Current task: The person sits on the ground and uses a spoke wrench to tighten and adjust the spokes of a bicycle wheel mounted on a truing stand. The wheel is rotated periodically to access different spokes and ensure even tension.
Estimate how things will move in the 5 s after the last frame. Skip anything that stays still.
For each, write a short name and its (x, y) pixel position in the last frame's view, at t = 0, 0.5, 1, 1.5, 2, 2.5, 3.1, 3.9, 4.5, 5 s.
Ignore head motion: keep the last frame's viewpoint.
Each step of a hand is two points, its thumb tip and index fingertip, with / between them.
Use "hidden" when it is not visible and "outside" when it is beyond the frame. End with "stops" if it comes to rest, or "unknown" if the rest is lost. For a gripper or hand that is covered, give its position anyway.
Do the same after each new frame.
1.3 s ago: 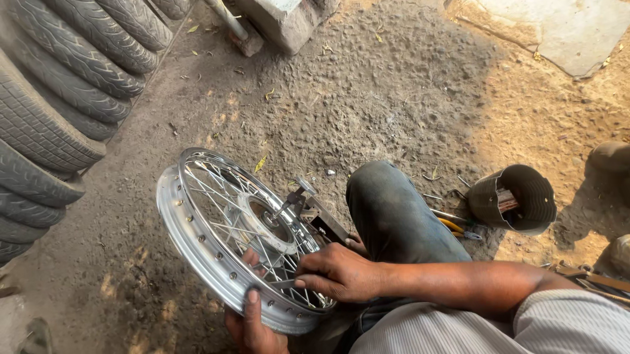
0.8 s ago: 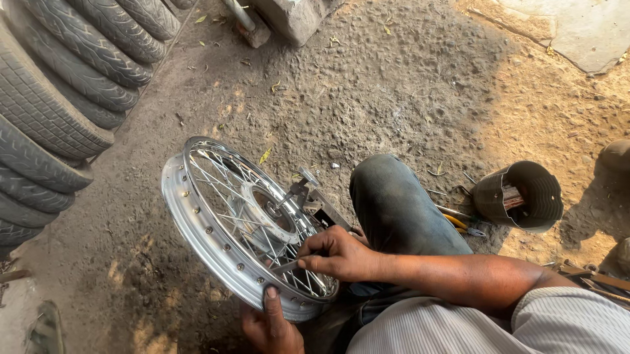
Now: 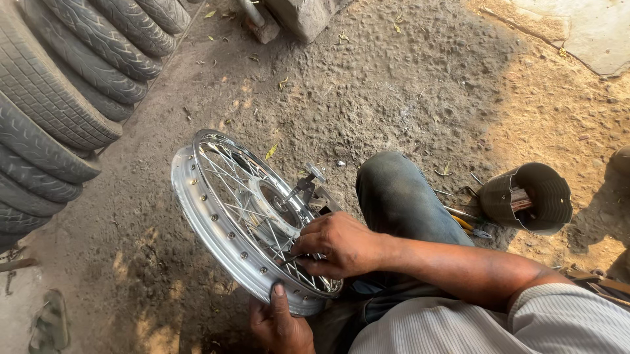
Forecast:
small metal spoke wrench: (300, 258) (290, 262) (288, 267) (302, 269) (283, 254) (309, 265) (306, 262) (296, 268) (299, 271) (288, 259)
left hand: (276, 288)/(270, 269) (277, 289)/(278, 278) (282, 297)/(277, 280) (281, 294)/(273, 280) (276, 292)/(268, 277) (282, 297)/(272, 280) (276, 282)/(275, 269) (280, 278)/(293, 283) (278, 286)/(291, 283) (277, 285)/(282, 274)
right hand: (301, 273)/(290, 259) (301, 272)/(299, 260) (299, 271)/(290, 261) (310, 274)/(313, 258) (294, 261)/(281, 242) (316, 277)/(311, 260) (309, 274)/(299, 261) (307, 273)/(309, 268) (317, 284)/(304, 278) (310, 281)/(310, 272)

